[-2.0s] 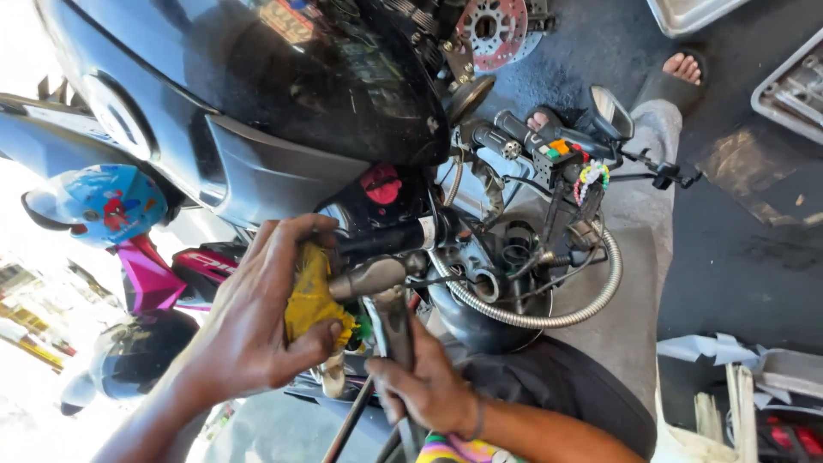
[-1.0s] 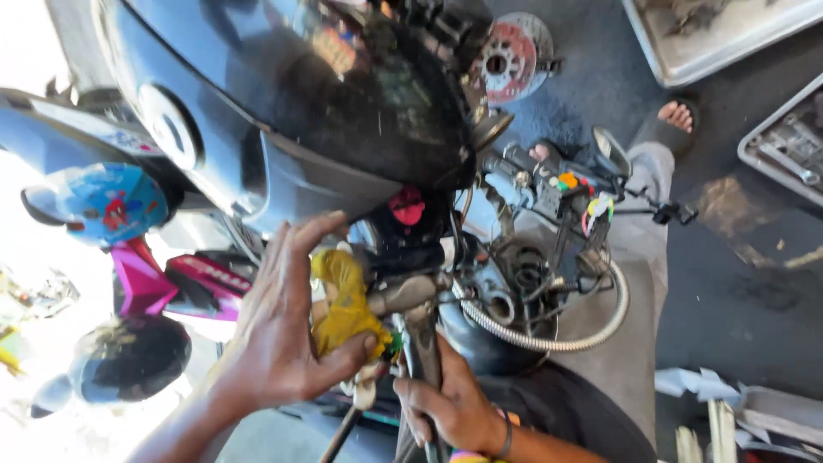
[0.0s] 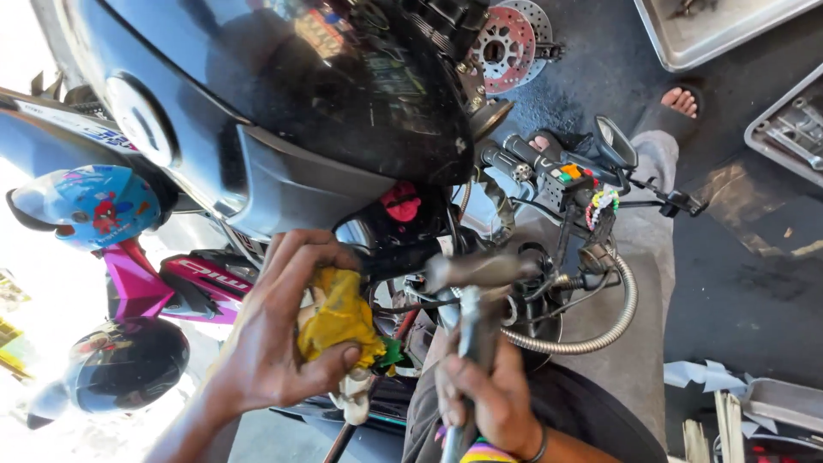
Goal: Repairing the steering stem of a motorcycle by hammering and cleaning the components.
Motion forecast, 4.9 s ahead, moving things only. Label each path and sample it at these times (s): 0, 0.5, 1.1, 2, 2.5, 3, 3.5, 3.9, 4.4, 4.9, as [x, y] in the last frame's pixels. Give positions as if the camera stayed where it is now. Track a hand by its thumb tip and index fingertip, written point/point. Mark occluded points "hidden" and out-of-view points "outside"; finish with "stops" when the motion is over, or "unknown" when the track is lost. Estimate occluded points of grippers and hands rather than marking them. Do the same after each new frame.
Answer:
ball-peen hammer: [477, 328] [504, 322] [449, 325] [413, 344] [411, 338] [443, 342] [496, 324] [429, 347] [456, 346] [469, 329]
yellow and green rag: [339, 319] [348, 323] [352, 314] [356, 319] [350, 318] [358, 324] [354, 318] [345, 314] [319, 324] [334, 321]
left hand: [361, 349]/[353, 268] [367, 349]/[355, 270] [369, 346]/[357, 267] [372, 345]/[358, 267] [368, 346]/[359, 263] [369, 346]/[359, 263] [369, 349]/[361, 264] [371, 350]/[306, 209] [357, 364]/[257, 206] [348, 349]/[341, 270]
right hand: [447, 359]/[448, 350] [471, 345]/[471, 339] [437, 349]/[445, 352] [415, 366]/[425, 361] [394, 381]/[402, 351] [420, 365]/[427, 330] [458, 360]/[466, 346] [402, 391]/[403, 355] [422, 384]/[418, 338] [430, 360]/[439, 347]

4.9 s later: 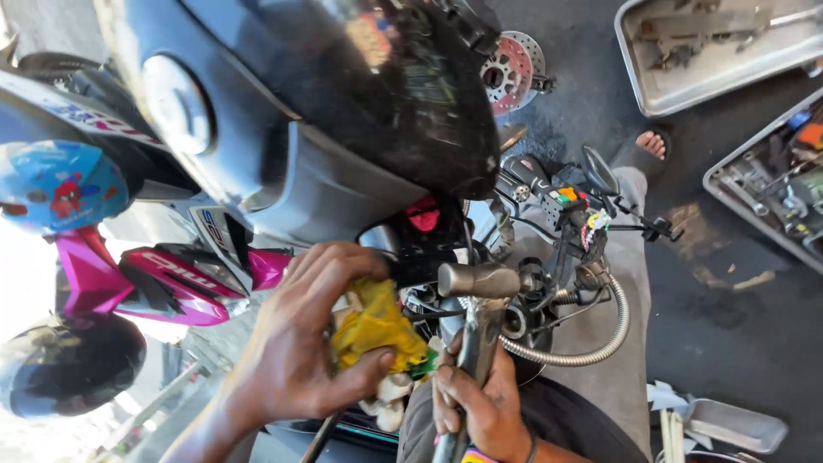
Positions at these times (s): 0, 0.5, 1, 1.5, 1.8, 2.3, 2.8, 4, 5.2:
ball-peen hammer: [477, 341] [528, 338] [538, 335] [437, 354] [544, 334] [531, 334] [424, 360] [449, 363] [491, 373]
yellow and green rag: [377, 325] [401, 326] [405, 327] [406, 325] [401, 331] [406, 325] [406, 327] [390, 322] [275, 299]
silver steering triple clamp: [388, 388] [388, 388] [388, 388] [388, 388] [388, 388] [388, 388] [388, 388] [388, 388] [338, 305]
left hand: [393, 354]/[382, 276] [410, 347]/[392, 282] [416, 349]/[399, 277] [417, 351]/[400, 276] [415, 350]/[397, 275] [418, 350]/[402, 271] [415, 350]/[399, 270] [407, 355]/[345, 224] [290, 287]/[288, 271]
right hand: [438, 370]/[446, 357] [470, 357]/[484, 351] [481, 361]/[485, 337] [438, 380]/[451, 354] [494, 347]/[503, 336] [474, 361]/[481, 341] [435, 374]/[442, 373] [419, 409]/[416, 359] [435, 416]/[479, 371]

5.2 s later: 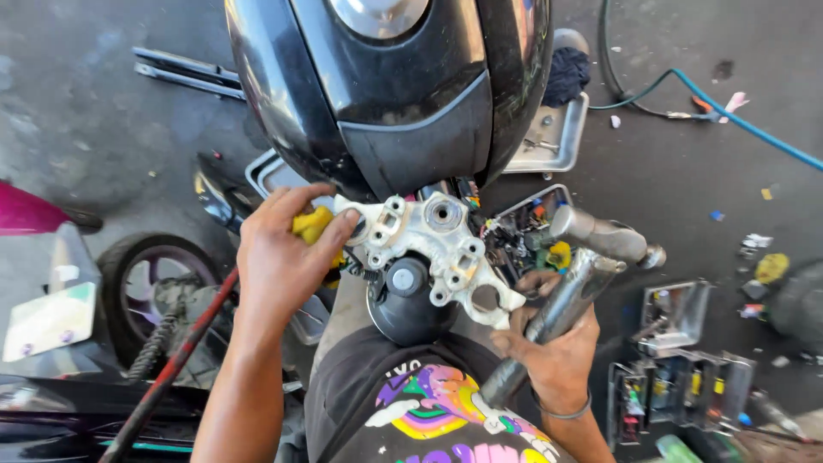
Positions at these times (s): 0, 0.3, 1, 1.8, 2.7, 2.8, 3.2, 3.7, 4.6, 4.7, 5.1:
ball-peen hammer: [566, 298] [593, 289] [631, 180] [622, 103] [759, 103] [773, 105] [693, 188] [715, 196] outside outside [350, 123]
yellow and green rag: [315, 229] [318, 248] [373, 326] [429, 355] [394, 276] [384, 274] [366, 258] [399, 260] [412, 250] [409, 253] [427, 262]
silver steering triple clamp: [427, 244] [433, 243] [464, 237] [481, 229] [480, 218] stops
left hand: [353, 219]/[339, 203] [347, 235]/[340, 219] [396, 302]/[381, 291] [453, 327]/[430, 324] [397, 277]/[374, 298] [392, 272]/[369, 291] [376, 264]/[361, 255] [420, 271]/[402, 258] [424, 276]/[401, 251] [416, 281]/[410, 249] [438, 268]/[424, 252]
right hand: [496, 339]/[545, 301] [520, 312]/[570, 280] [581, 234]/[603, 189] [570, 161]/[598, 124] [679, 153]/[721, 106] [687, 156]/[732, 116] [640, 223]/[676, 195] [653, 224]/[686, 199] [697, 30]/outside [635, 58]/outside [424, 131]/[363, 90]

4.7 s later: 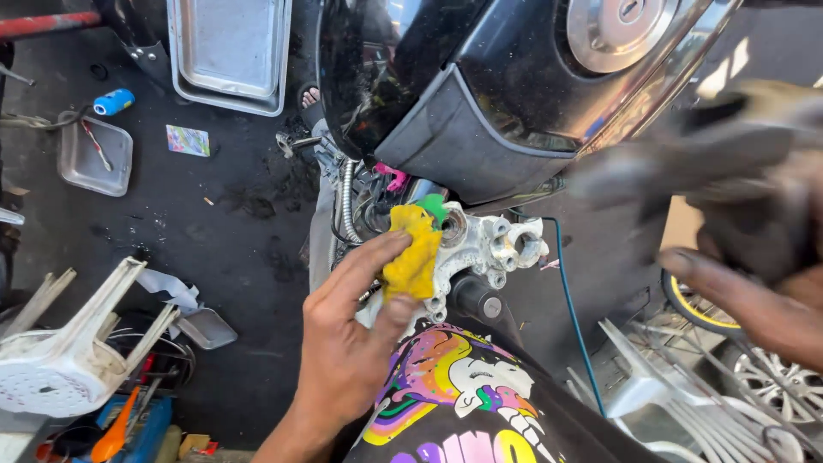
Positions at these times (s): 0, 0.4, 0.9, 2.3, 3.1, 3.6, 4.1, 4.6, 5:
ball-peen hammer: [727, 193] [483, 90] [439, 152] hidden [427, 12] [412, 55] [430, 201] [443, 148] [686, 211]
yellow and green rag: [414, 248] [410, 263] [413, 259] [409, 264] [415, 263] [414, 261] [416, 269] [416, 266] [290, 209]
left hand: [411, 285]/[408, 241] [426, 282]/[406, 248] [437, 278]/[414, 246] [434, 283]/[411, 247] [438, 282]/[415, 252] [438, 281]/[418, 254] [433, 280]/[416, 264] [434, 283]/[414, 256] [301, 237]/[270, 188]
right hand: [665, 254]/[694, 206] [543, 173]/[529, 81] [524, 179]/[505, 150] [500, 122]/[500, 79] [507, 96]/[546, 33] [496, 135]/[539, 111] [530, 201]/[498, 185] [556, 183]/[518, 158] [603, 248]/[638, 236]

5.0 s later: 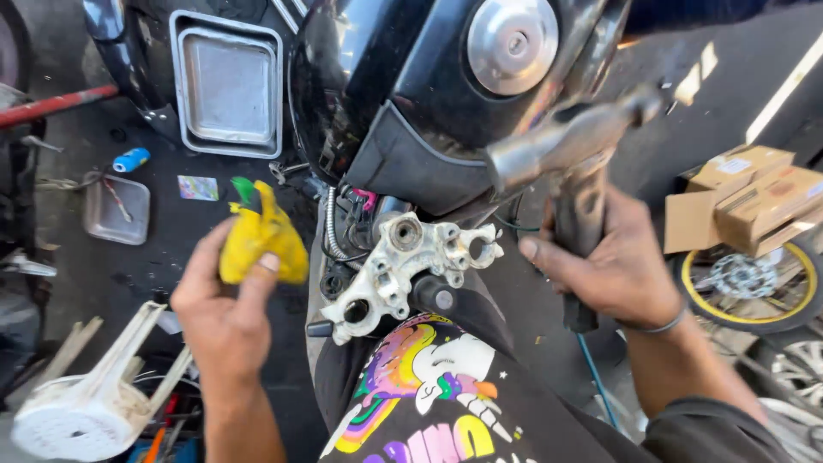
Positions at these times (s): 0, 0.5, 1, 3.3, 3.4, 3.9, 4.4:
ball-peen hammer: [581, 206] [564, 296] [550, 351] [430, 392] [429, 390] [410, 389] [369, 389]
yellow and green rag: [262, 238] [405, 228] [339, 172] [280, 266] [280, 256] hidden hidden
silver steering triple clamp: [409, 261] [409, 261] [409, 261] [396, 280] [395, 272] [384, 231] [377, 217]
left hand: [273, 260]/[246, 223] [405, 251]/[410, 219] [352, 205]/[350, 184] [310, 268]/[299, 239] [304, 259]/[297, 230] [287, 206]/[301, 179] [281, 176]/[311, 150]
right hand: [522, 245]/[550, 232] [532, 311]/[544, 306] [515, 351]/[527, 350] [403, 411]/[404, 411] [407, 395]/[408, 396] [385, 396]/[395, 390] [347, 392]/[360, 390]

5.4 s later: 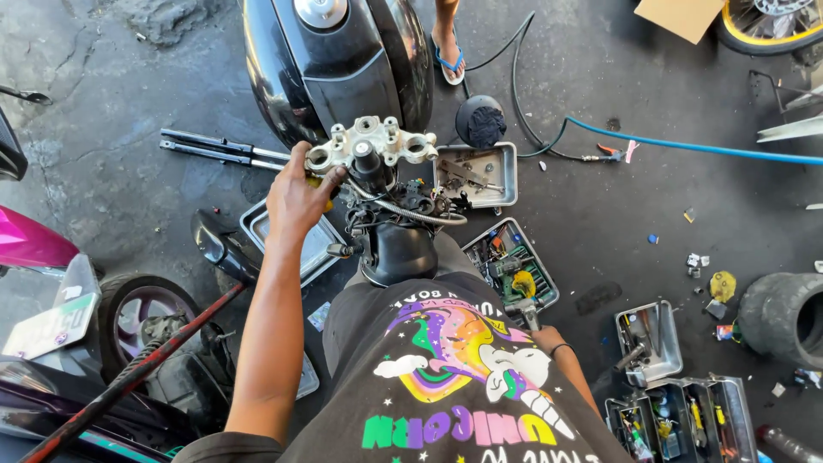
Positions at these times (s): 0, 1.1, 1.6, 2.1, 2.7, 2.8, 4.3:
ball-peen hammer: [532, 322] [552, 266] [555, 268] [565, 211] [570, 299] [582, 326] [536, 294]
yellow and green rag: [321, 194] hidden [325, 161] [262, 251] [328, 252] [330, 242] [324, 182]
silver steering triple clamp: [369, 144] [396, 138] [408, 136] [409, 136] [409, 136] [409, 136] [374, 134]
left hand: [342, 168]/[310, 150] [339, 169]/[370, 118] [362, 139]/[340, 107] [233, 241]/[255, 170] [329, 218]/[302, 201] [337, 209]/[297, 187] [329, 177]/[323, 147]
right hand: [519, 332]/[531, 334] [538, 274]/[548, 277] [536, 270]/[546, 278] [558, 221]/[558, 225] [546, 292]/[562, 303] [556, 308]/[570, 318] [517, 293]/[526, 301]

